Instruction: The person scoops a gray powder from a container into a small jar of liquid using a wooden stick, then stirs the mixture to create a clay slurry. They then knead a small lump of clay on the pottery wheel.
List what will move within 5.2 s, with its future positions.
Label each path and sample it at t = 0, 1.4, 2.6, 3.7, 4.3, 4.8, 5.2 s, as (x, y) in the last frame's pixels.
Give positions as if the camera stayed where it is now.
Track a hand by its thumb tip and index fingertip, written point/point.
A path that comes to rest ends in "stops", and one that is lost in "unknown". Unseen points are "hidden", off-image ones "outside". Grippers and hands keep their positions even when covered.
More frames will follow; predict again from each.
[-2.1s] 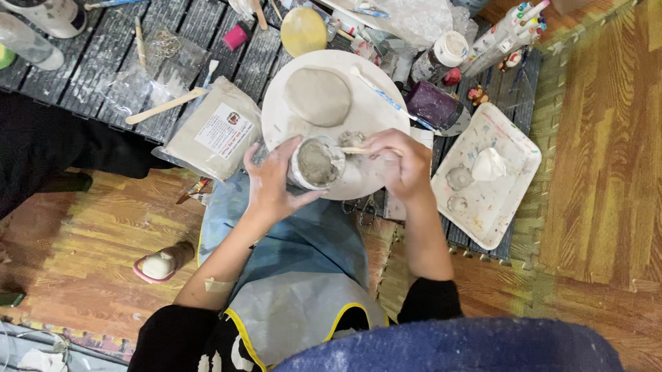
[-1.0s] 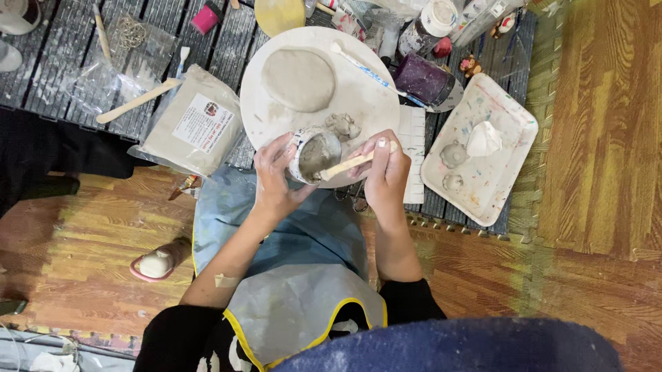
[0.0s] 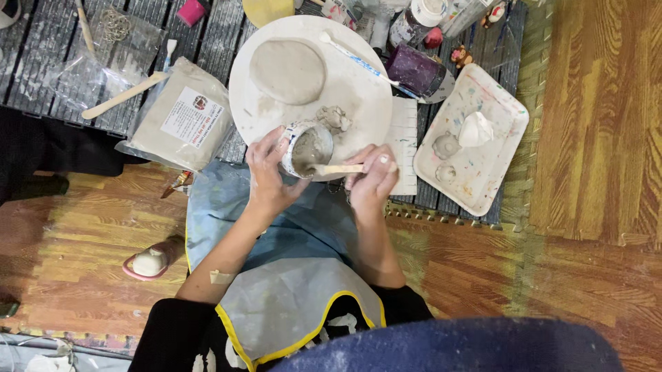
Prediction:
small jar of gray clay slurry: (307, 150) (304, 148) (294, 141) (313, 142) (287, 136) (286, 139) (306, 147)
clay-tipped wooden stick: (344, 168) (338, 174) (331, 140) (351, 139) (331, 144) (320, 108) (330, 111)
left hand: (309, 174)/(286, 142) (310, 172)/(278, 141) (302, 170)/(257, 129) (284, 162)/(268, 145) (300, 167)/(258, 122) (305, 167)/(252, 118) (318, 176)/(280, 130)
right hand: (389, 154)/(367, 165) (376, 165)/(360, 172) (353, 139)/(354, 130) (353, 140)/(357, 124) (338, 142)/(344, 132) (327, 104)/(334, 97) (332, 105)/(340, 98)

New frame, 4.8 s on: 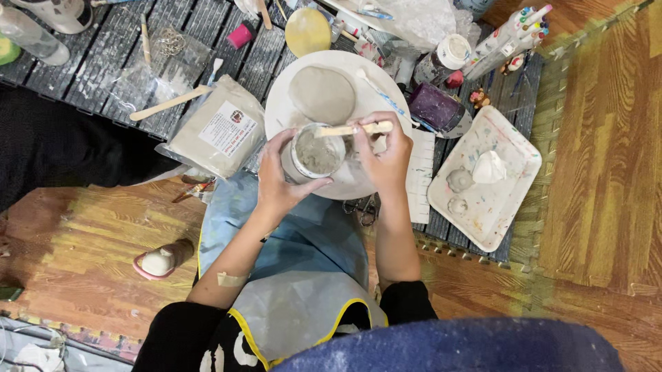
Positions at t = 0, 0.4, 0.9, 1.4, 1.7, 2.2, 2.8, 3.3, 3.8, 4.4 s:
small jar of gray clay slurry: (316, 153) (334, 163) (333, 162) stops
clay-tipped wooden stick: (353, 129) (362, 133) (375, 152) (363, 167) (364, 150) (357, 156) (366, 152) (351, 150) (346, 164) (359, 170)
left hand: (329, 181)/(289, 131) (340, 191)/(314, 144) (338, 189)/(317, 141) (335, 188)/(317, 139) (335, 188)/(317, 139) (335, 188)/(318, 140) (334, 190)/(317, 141) (331, 188)/(316, 139) stops
right hand: (359, 127)/(367, 121) (364, 127)/(373, 123) (370, 146)/(383, 137) (360, 150)/(358, 160) (374, 137)/(367, 143) (365, 144)/(362, 151) (374, 136)/(373, 146) (367, 136)/(364, 145) (360, 154)/(358, 165) (370, 149)/(363, 162)

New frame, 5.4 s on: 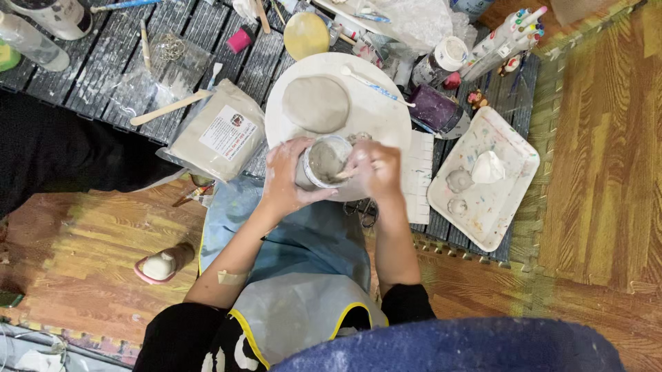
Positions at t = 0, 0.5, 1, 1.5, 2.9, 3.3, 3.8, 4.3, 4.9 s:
clay-tipped wooden stick: (349, 173) (361, 168) (359, 147) (360, 159) (355, 148) (353, 147) (365, 153) (366, 143) (360, 160)
right hand: (354, 147)/(350, 162) (376, 146)/(366, 160) (367, 131)/(364, 140) (361, 136)/(356, 150) (360, 137)/(365, 140) (356, 138)/(355, 142) (362, 128)/(361, 137) (368, 126)/(363, 132) (356, 142)/(352, 154)

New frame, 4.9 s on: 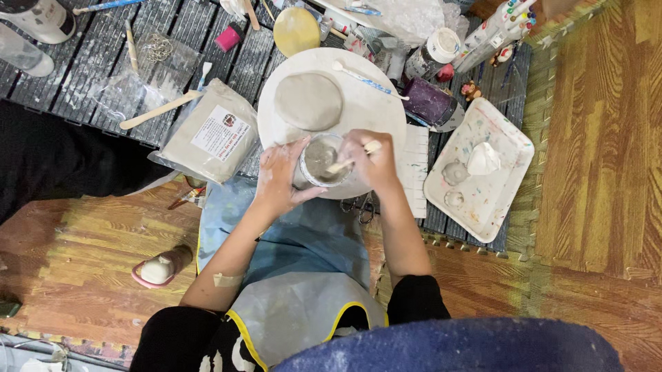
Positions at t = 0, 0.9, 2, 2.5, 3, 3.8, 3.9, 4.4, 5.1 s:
clay-tipped wooden stick: (353, 158) (351, 162) (365, 169) (363, 164) (387, 168) (391, 166) (386, 161) (414, 164) (393, 163)
right hand: (348, 140)/(345, 152) (358, 150)/(357, 155) (389, 172)/(391, 165) (385, 163)/(377, 162) (415, 167)/(407, 166) (430, 157)/(414, 161) (422, 152)/(408, 156) (452, 157)/(434, 162) (431, 180)/(417, 174)

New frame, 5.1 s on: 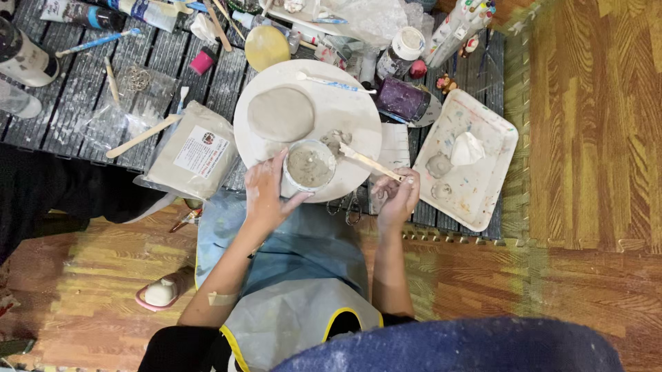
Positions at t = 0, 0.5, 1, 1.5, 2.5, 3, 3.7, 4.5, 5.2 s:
small jar of gray clay slurry: (308, 166) (307, 166) (294, 159) (287, 152) (310, 162) (306, 163) (306, 161) stops
clay-tipped wooden stick: (372, 163) (363, 178) (362, 167) (352, 168) (360, 187) (362, 173) (364, 167) (362, 168) (357, 158)
left hand: (309, 194)/(283, 149) (308, 194)/(280, 147) (289, 188)/(267, 142) (269, 176)/(258, 140) (311, 189)/(285, 157) (304, 188)/(281, 155) (303, 188)/(283, 155) (303, 187)/(281, 152) (294, 186)/(274, 153)
right hand: (412, 177)/(398, 171) (406, 199)/(390, 194) (406, 185)/(391, 177) (384, 188)/(374, 180) (390, 217)/(385, 207) (397, 195)/(386, 189) (402, 189)/(390, 183) (410, 190)/(397, 186) (401, 171)/(390, 172)

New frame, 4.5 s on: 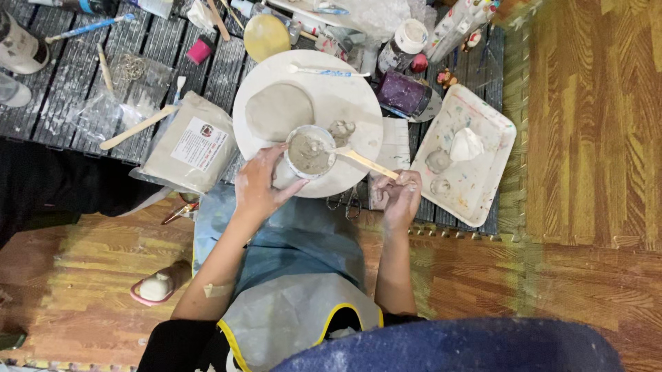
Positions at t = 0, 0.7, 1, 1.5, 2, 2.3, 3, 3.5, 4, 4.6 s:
small jar of gray clay slurry: (309, 153) (307, 151) (284, 139) (286, 139) (283, 142) (286, 147) (287, 144) (287, 145) (279, 139) (278, 141)
clay-tipped wooden stick: (365, 162) (360, 152) (356, 179) (348, 171) (328, 176) (338, 168) (340, 180) (342, 175) (333, 164) (327, 173)
left hand: (306, 181)/(285, 144) (298, 179)/(279, 146) (261, 159)/(246, 140) (265, 162)/(251, 139) (292, 173)/(255, 124) (298, 179)/(258, 135) (299, 173)/(261, 131) (298, 176)/(259, 134) (278, 171)/(248, 118) (292, 174)/(253, 119)
right hand: (413, 185)/(400, 180) (404, 166)/(393, 167) (398, 187)/(382, 183) (372, 185)/(368, 181) (340, 200)/(337, 186) (349, 188)/(350, 176) (356, 198)/(358, 192) (355, 185)/(355, 177) (343, 181)/(346, 171) (333, 183)/(340, 184)

